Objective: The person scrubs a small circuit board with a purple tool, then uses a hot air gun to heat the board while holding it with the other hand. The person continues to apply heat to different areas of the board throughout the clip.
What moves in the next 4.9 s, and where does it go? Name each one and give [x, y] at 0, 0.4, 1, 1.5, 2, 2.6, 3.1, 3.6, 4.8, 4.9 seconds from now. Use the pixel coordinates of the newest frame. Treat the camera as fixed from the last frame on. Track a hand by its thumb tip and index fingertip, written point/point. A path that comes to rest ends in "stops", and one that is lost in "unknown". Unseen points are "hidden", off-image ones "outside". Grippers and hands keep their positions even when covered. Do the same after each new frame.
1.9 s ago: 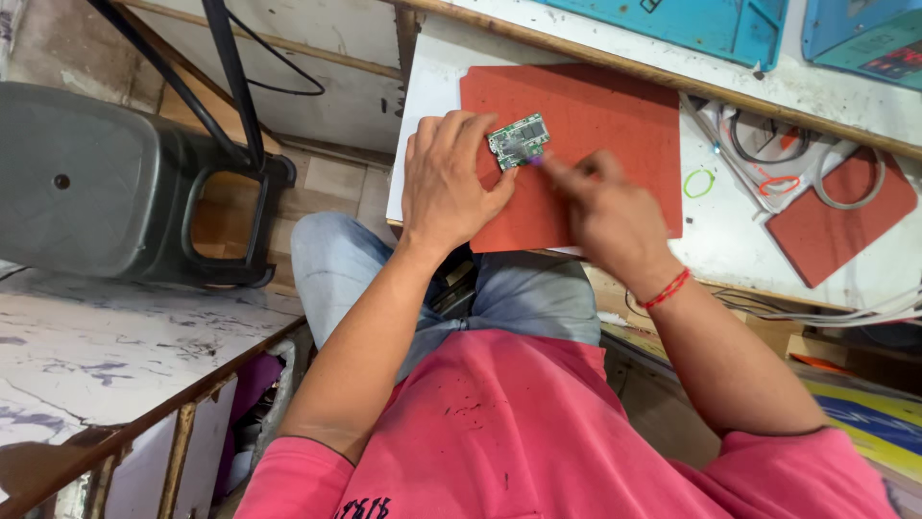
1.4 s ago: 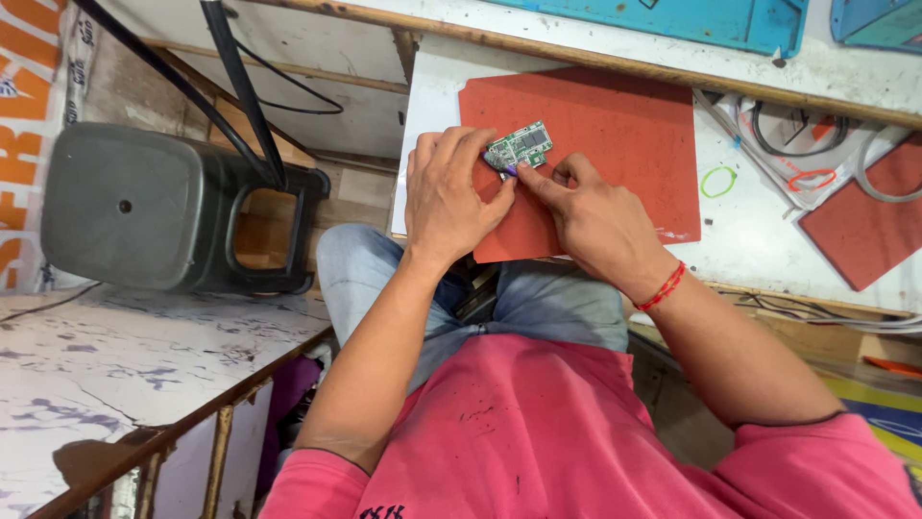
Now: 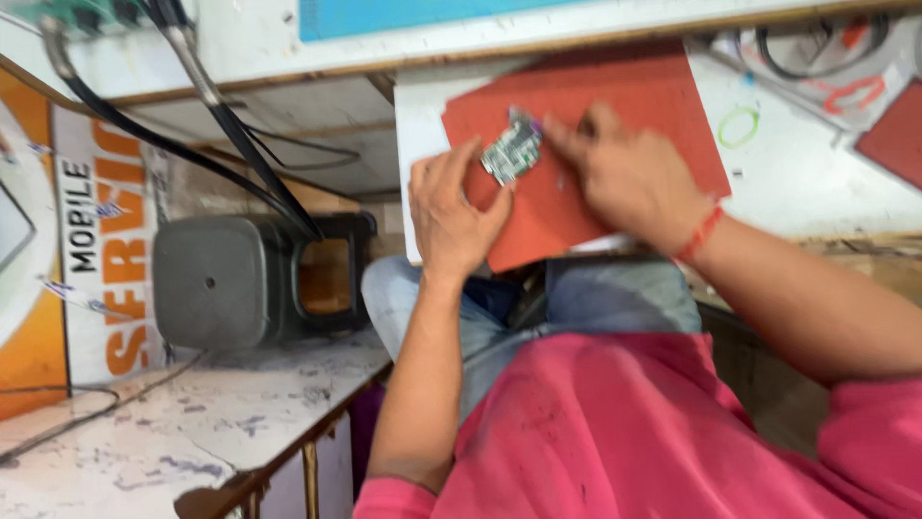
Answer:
small green circuit board: [511, 153] [500, 137] [505, 144] [506, 136] [505, 133] [501, 131] [494, 136] [497, 133] [499, 118] [496, 122]
purple and teal toothbrush: [536, 128] [513, 156] [541, 130] [533, 146] [526, 134] [504, 165] [540, 140] [517, 137] [520, 135] [541, 101]
left hand: [509, 188]/[477, 140] [499, 175]/[466, 129] [506, 179]/[471, 131] [507, 173]/[473, 124] [508, 170]/[470, 122] [500, 174]/[465, 125] [496, 172]/[459, 128] [498, 169]/[460, 123] [499, 159]/[461, 133] [498, 159]/[461, 132]
right hand: [584, 154]/[540, 117] [571, 180]/[525, 152] [591, 175]/[555, 123] [579, 186]/[534, 133] [581, 163]/[527, 125] [570, 190]/[511, 156] [586, 172]/[547, 134] [575, 154]/[524, 134] [588, 151]/[533, 127] [587, 122]/[545, 92]

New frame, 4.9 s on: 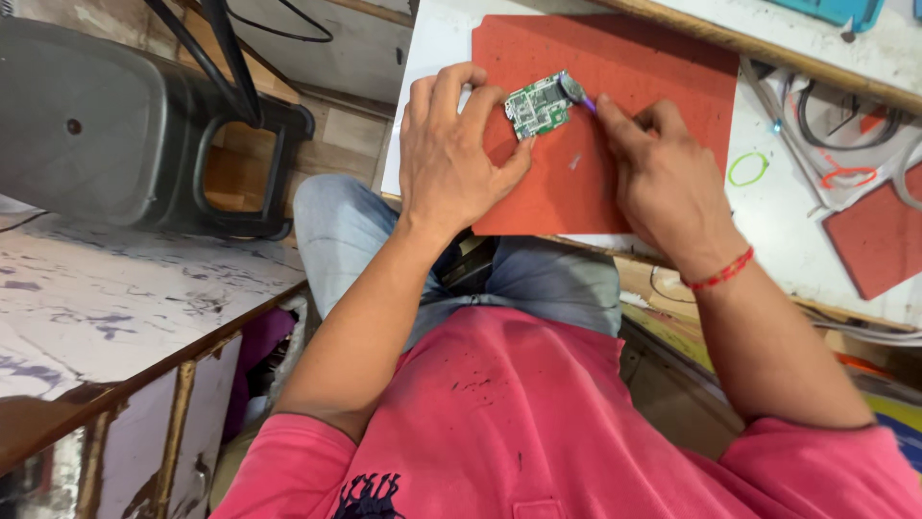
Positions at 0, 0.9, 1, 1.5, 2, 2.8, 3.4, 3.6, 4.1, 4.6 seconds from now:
small green circuit board: [539, 107] [539, 90] [543, 86] [533, 88] [528, 106] [538, 107] [548, 122] [551, 128] [550, 116] [544, 101]
purple and teal toothbrush: [589, 105] [568, 77] [554, 110] [537, 127] [565, 114] [538, 134] [563, 137] [578, 140] [603, 113] [586, 117]
left hand: [524, 144]/[502, 102] [521, 135]/[499, 81] [523, 130]/[501, 75] [514, 131]/[491, 90] [521, 153]/[486, 108] [529, 149]/[500, 86] [537, 173]/[511, 134] [540, 171]/[511, 132] [542, 153]/[516, 102] [542, 151]/[520, 86]
right hand: [622, 144]/[597, 99] [623, 98]/[577, 63] [597, 139]/[561, 102] [596, 150]/[547, 120] [610, 168]/[577, 106] [578, 188]/[540, 128] [602, 192]/[577, 135] [615, 198]/[586, 132] [649, 167]/[610, 104] [633, 178]/[596, 116]

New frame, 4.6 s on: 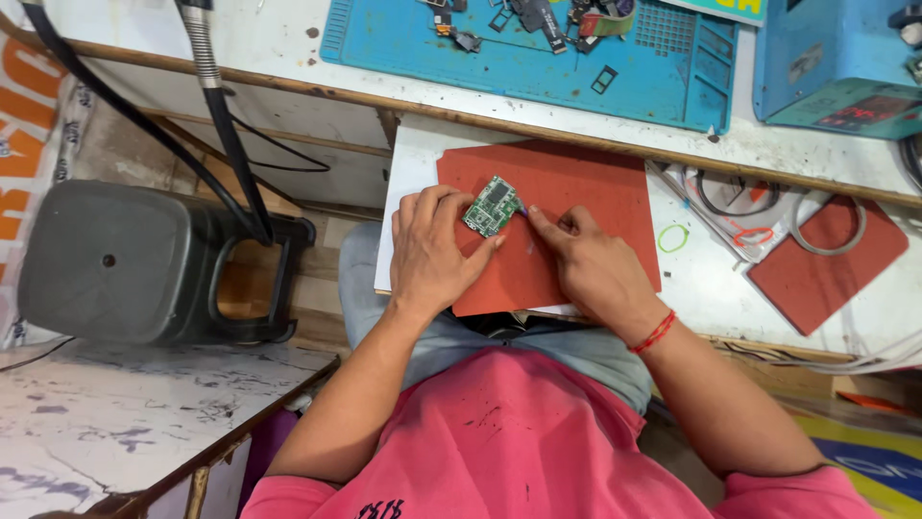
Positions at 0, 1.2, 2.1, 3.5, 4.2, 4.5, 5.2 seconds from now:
small green circuit board: [491, 206] [501, 204] [495, 194] [506, 194] [524, 199] stops
purple and teal toothbrush: [524, 211] [507, 227] [514, 225] [522, 221] [658, 185] [655, 211] [655, 211]
black hot air gun: hidden hidden hidden hidden outside outside [482, 248]
left hand: [496, 240]/[473, 199] [495, 236]/[474, 201] [494, 234]/[475, 198] [500, 232]/[479, 187] [294, 41]/[225, 9] outside [534, 329]/[478, 268]
right hand: [566, 248]/[531, 209] [542, 257]/[511, 227] [563, 257]/[518, 224] [563, 252]/[527, 212] [646, 230]/[657, 197] [635, 235]/[644, 204] [517, 260]/[527, 227]

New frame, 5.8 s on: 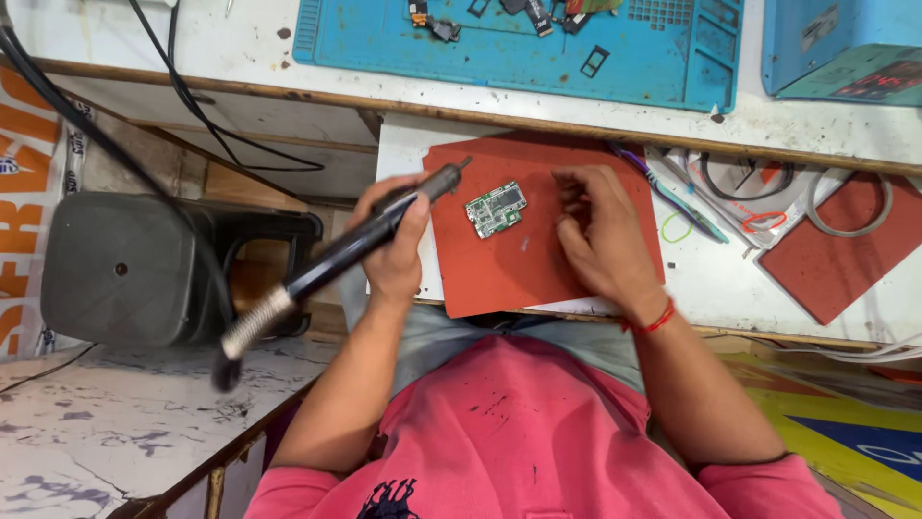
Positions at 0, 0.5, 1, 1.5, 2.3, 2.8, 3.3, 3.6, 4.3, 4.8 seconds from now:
small green circuit board: [496, 209] [479, 225] [483, 226] [478, 242] [493, 242] [502, 246] [489, 239] [489, 240] [485, 241] [504, 209]
black hot air gun: [363, 241] [369, 248] [392, 263] [374, 253] [375, 262] [390, 277] [387, 277] [374, 266] [372, 265] [363, 250]
left hand: [441, 216]/[439, 193] [446, 231]/[441, 212] [460, 237]/[455, 218] [452, 234]/[440, 214] [452, 241]/[441, 223] [467, 260]/[454, 238] [466, 261]/[449, 234] [452, 238]/[437, 216] [449, 240]/[440, 220] [434, 208]/[418, 189]
right hand: [571, 220]/[562, 177] [516, 232]/[505, 194] [521, 228]/[507, 197] [512, 228]/[498, 198] [517, 225]/[505, 199] [528, 235]/[513, 203] [521, 227]/[509, 198] [518, 226]/[507, 197] [519, 229]/[506, 201] [529, 213]/[519, 182]

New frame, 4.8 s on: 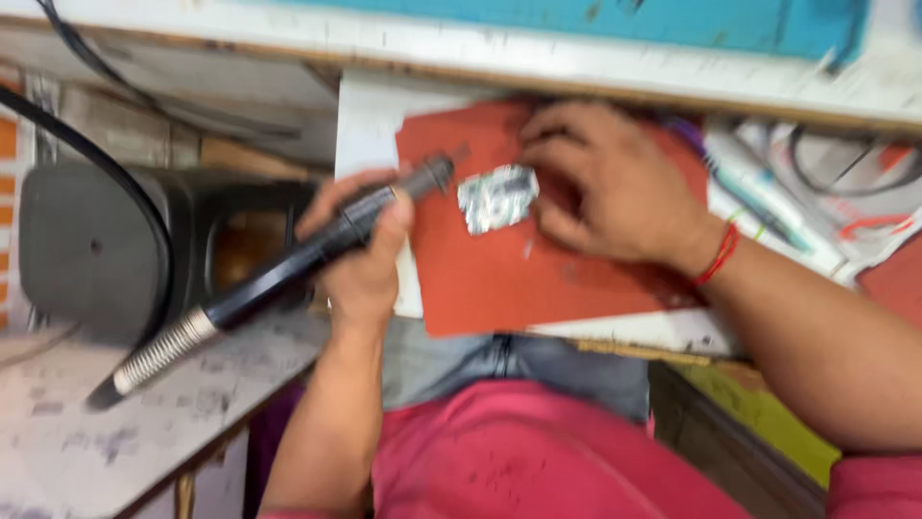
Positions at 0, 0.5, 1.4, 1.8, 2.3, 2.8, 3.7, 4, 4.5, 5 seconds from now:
small green circuit board: [497, 199] [497, 201] [485, 209] [480, 210] [479, 199] [481, 194] [489, 203] [493, 189] [495, 211] [488, 194]
black hot air gun: [317, 251] [320, 248] [324, 257] [332, 264] [326, 267] [308, 268] [325, 256] [347, 270] [363, 267] [343, 262]
left hand: [409, 194]/[389, 167] [413, 197]/[397, 169] [423, 216]/[404, 183] [430, 223]/[405, 188] [431, 232]/[416, 198] [400, 207]/[381, 185] [431, 209]/[407, 181] [460, 245]/[444, 211] [469, 254]/[455, 217] [442, 231]/[417, 193]
right hand: [542, 197]/[528, 154] [539, 203]/[522, 161] [531, 215]/[511, 175] [525, 212]/[507, 173] [522, 205]/[509, 168] [526, 198]/[517, 168] [535, 206]/[528, 172] [536, 194]/[533, 164] [539, 210]/[520, 173] [531, 199]/[524, 167]

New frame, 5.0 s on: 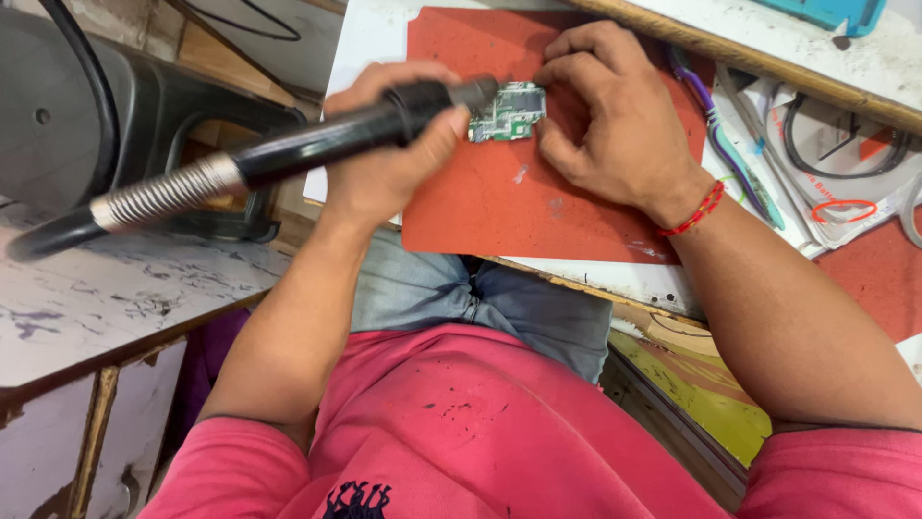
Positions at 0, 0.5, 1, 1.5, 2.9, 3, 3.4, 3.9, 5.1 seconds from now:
small green circuit board: [507, 111] [493, 113] [493, 118] [492, 116] [492, 116] [491, 120] [489, 117] [495, 125] [510, 108]
black hot air gun: [353, 134] [322, 118] [326, 123] [321, 125] [343, 141] [335, 140] [318, 129] [334, 144] [362, 154]
left hand: [461, 121]/[441, 80] [436, 93]/[414, 57] [439, 106]/[424, 70] [446, 111]/[430, 74] [448, 120]/[432, 83] [445, 123]/[433, 85] [428, 93]/[407, 59] [449, 131]/[437, 93] [472, 152]/[458, 110]
right hand: [548, 125]/[549, 88] [543, 127]/[540, 90] [544, 129]/[537, 90] [542, 124]/[539, 86] [536, 127]/[530, 85] [537, 129]/[530, 85] [535, 129]/[526, 85] [540, 135]/[535, 91] [558, 126]/[543, 81]

